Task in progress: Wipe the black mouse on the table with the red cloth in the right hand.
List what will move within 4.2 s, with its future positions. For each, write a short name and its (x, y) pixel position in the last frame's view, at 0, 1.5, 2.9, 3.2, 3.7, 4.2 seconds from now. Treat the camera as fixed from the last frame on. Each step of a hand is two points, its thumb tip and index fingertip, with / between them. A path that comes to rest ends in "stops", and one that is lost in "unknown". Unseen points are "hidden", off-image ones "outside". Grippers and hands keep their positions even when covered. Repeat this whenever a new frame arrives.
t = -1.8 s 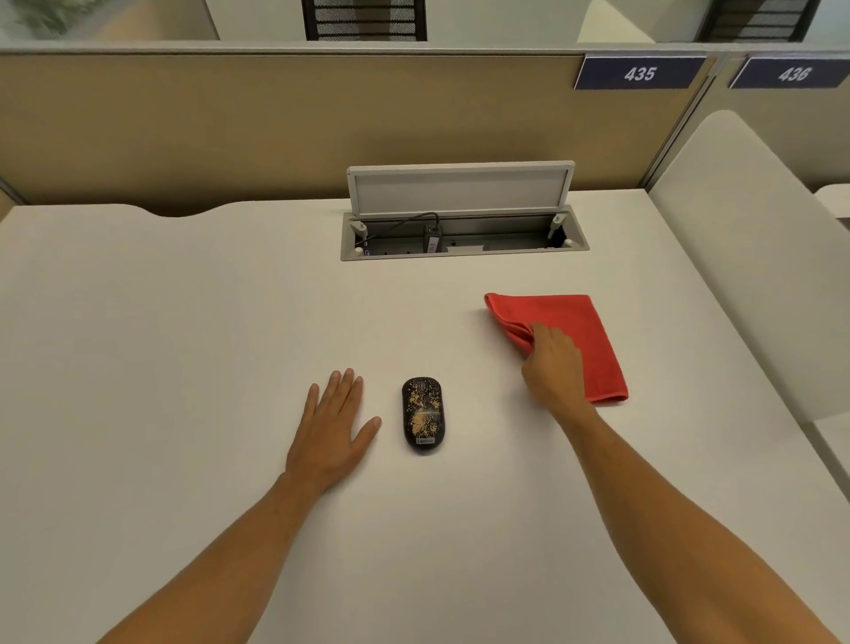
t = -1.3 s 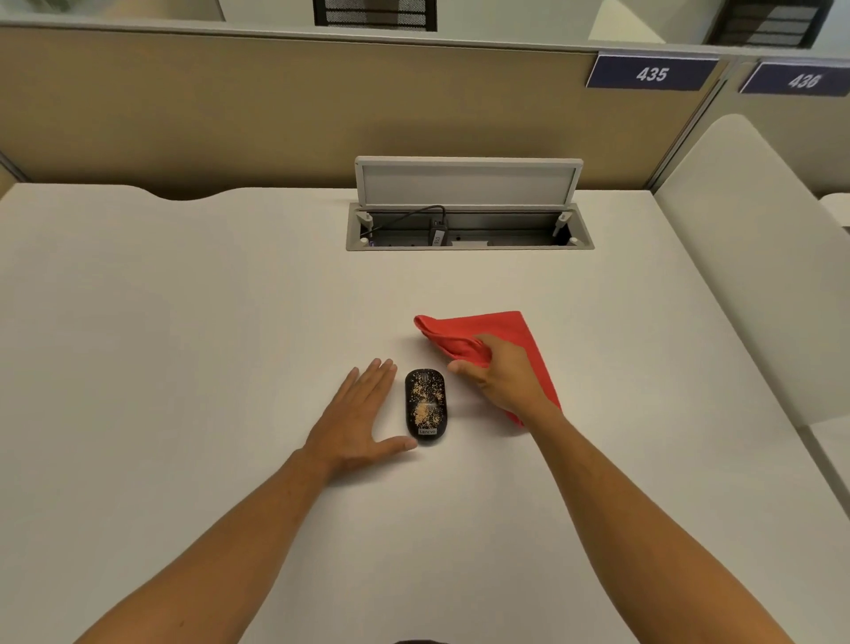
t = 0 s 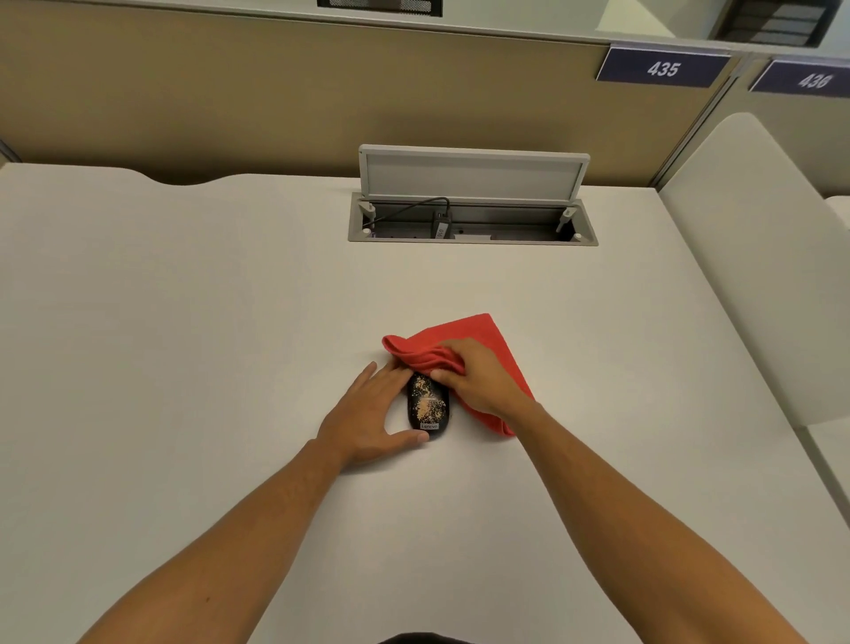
red cloth: (465, 359) (475, 382) (458, 420) (478, 389) (461, 400) (457, 376)
right hand: (434, 370)/(432, 353) (444, 410)/(423, 391) (474, 419)/(438, 413) (484, 377)/(449, 364) (467, 390)/(428, 376) (454, 374)/(419, 359)

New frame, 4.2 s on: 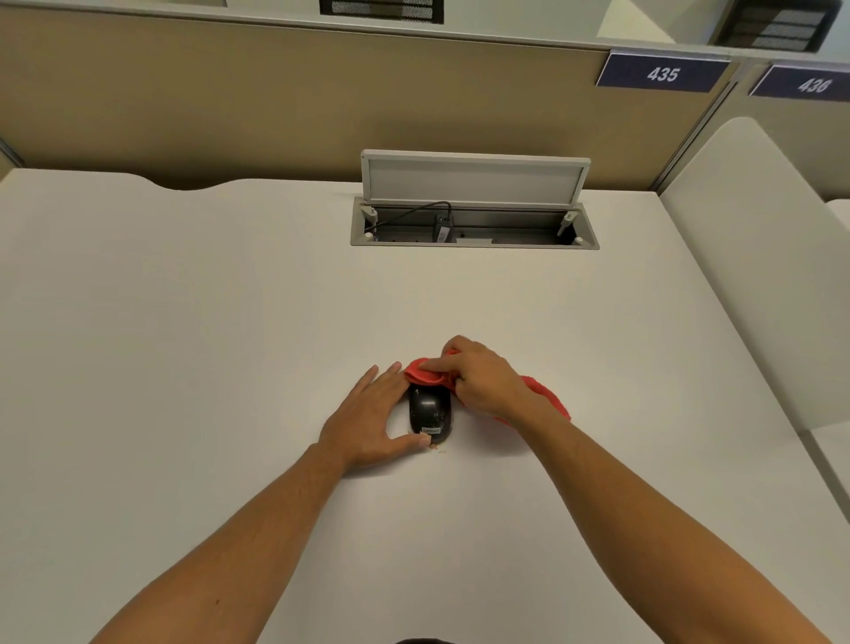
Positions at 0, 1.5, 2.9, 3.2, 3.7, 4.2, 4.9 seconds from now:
red cloth: (458, 380) (520, 379) (517, 379) (506, 396) (502, 428) (516, 430) (509, 430)
right hand: (456, 378)/(421, 363) (459, 359)/(449, 354) (457, 367)/(437, 353) (456, 394)/(431, 376) (471, 432)/(437, 421) (481, 434)/(451, 430) (476, 444)/(445, 439)

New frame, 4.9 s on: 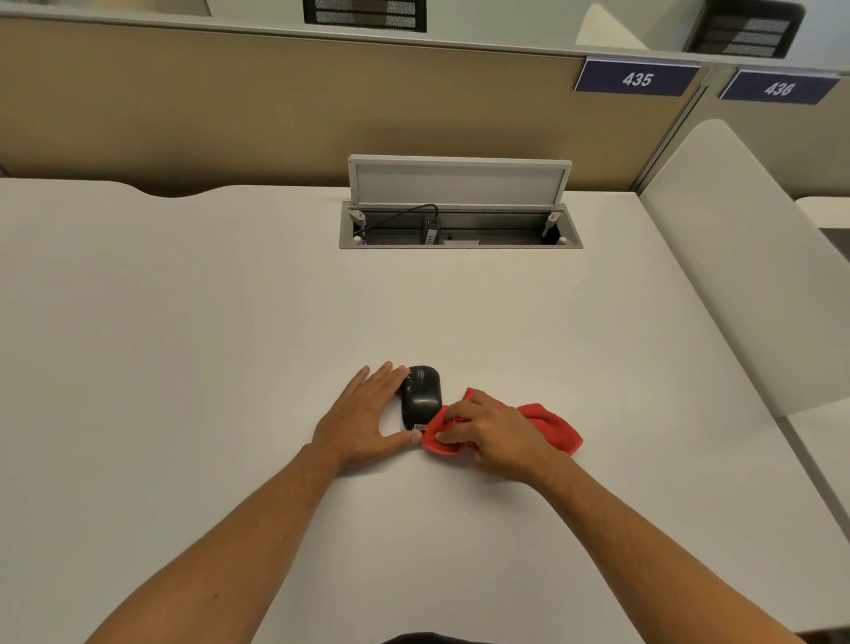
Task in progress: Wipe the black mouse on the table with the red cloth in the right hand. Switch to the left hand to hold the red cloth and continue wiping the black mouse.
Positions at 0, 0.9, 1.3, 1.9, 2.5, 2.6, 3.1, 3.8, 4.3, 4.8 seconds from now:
red cloth: (499, 424) (487, 399) (474, 428) (471, 443) (432, 408) (418, 413) (379, 399) (380, 379) (381, 410) (385, 397)
left hand: (425, 434)/(404, 363) (424, 431)/(405, 363) (423, 432)/(405, 365) (422, 445)/(399, 361) (426, 422)/(418, 375) (431, 426)/(419, 376) (363, 396)/(369, 351) (384, 349)/(372, 353) (402, 399)/(423, 366) (400, 373)/(404, 358)
right hand: (467, 439)/(437, 435) (447, 373)/(426, 364) (454, 422)/(433, 402) (472, 433)/(439, 400) (436, 374)/(428, 343) (419, 378)/(413, 348) (411, 392)/(398, 367) (409, 422)/(419, 372) (404, 425)/(415, 375) (405, 426)/(424, 368)

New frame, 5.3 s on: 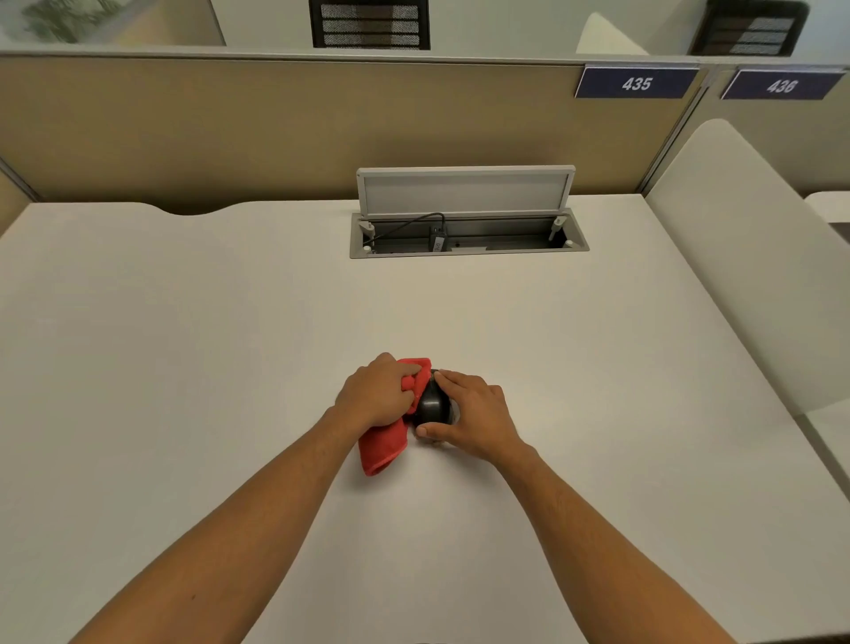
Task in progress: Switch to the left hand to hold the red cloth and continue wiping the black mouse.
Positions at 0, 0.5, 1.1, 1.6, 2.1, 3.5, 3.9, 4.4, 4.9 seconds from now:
red cloth: (394, 414) (389, 452) (386, 445) (389, 457) (399, 446) (377, 438) (390, 421) (406, 410) (402, 403)
left hand: (409, 389)/(422, 370) (411, 426)/(429, 401) (395, 415)/(410, 384) (410, 437)/(420, 405) (430, 433)/(431, 406) (398, 410)/(415, 380) (420, 395)/(433, 374) (426, 387)/(435, 369) (432, 368)/(423, 359)
right hand: (416, 427)/(432, 372) (418, 426)/(435, 373) (421, 440)/(437, 373) (441, 409)/(438, 371) (447, 397)/(434, 372) (441, 412)/(441, 367) (424, 426)/(434, 377) (426, 425)/(429, 398) (425, 425)/(430, 390)

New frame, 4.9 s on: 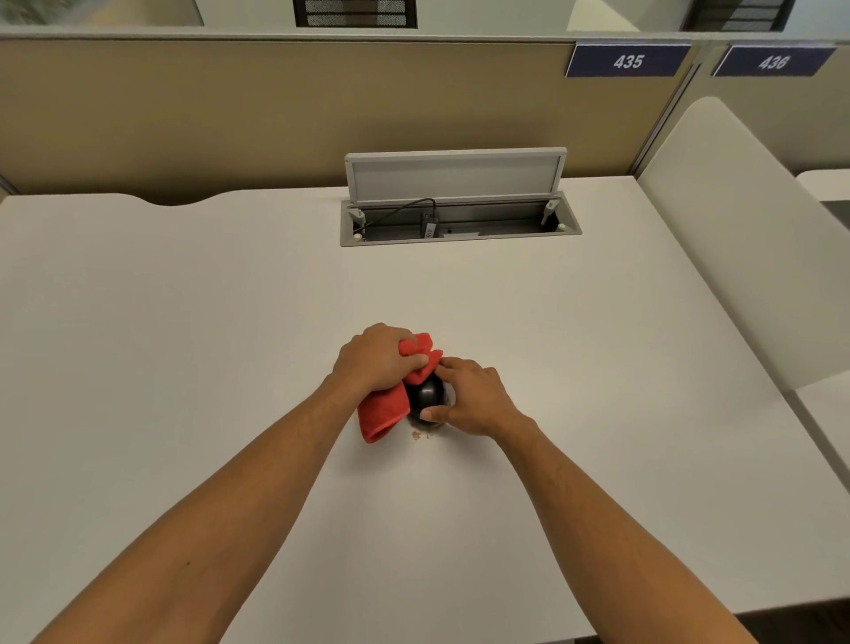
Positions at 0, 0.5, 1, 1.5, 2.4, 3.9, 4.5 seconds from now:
red cloth: (397, 390) (393, 396) (399, 395) (395, 396) (394, 385) (406, 367) (395, 390)
left hand: (426, 355)/(417, 346) (415, 350)/(406, 346) (425, 351)/(414, 346) (424, 356)/(416, 346) (416, 344)/(410, 332) (438, 348)/(430, 329) (421, 355)/(409, 342)
right hand: (420, 412)/(425, 377) (421, 411)/(432, 371) (419, 411)/(428, 367) (423, 407)/(433, 357) (425, 408)/(434, 358) (425, 406)/(433, 366) (424, 407)/(433, 367)

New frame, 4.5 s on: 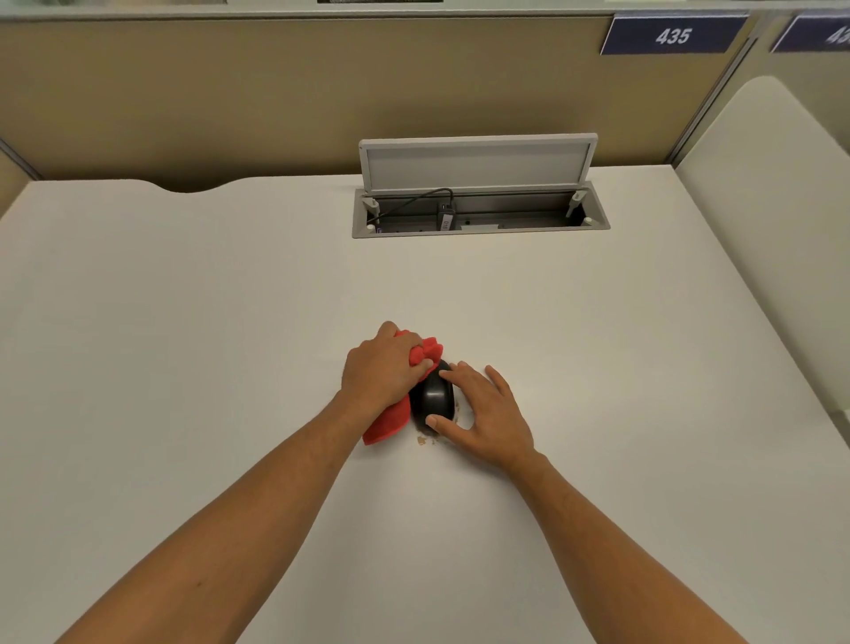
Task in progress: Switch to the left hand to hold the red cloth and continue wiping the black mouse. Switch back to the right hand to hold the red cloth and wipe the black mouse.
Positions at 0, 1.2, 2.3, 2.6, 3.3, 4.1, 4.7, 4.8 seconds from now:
red cloth: (401, 392) (381, 456) (445, 418) (457, 417) (469, 382) (435, 375) (461, 392) (471, 390)
left hand: (429, 357)/(418, 341) (423, 419)/(412, 426) (456, 365)/(467, 346) (440, 359)/(459, 341) (415, 434)/(408, 370) (431, 428)/(418, 366) (430, 430)/(414, 370) (430, 430)/(412, 371)
right hand: (429, 413)/(441, 370) (431, 413)/(441, 370) (438, 399)/(463, 340) (451, 407)/(456, 353) (483, 367)/(462, 317) (431, 364)/(407, 350) (447, 356)/(441, 359) (456, 355)/(453, 357)

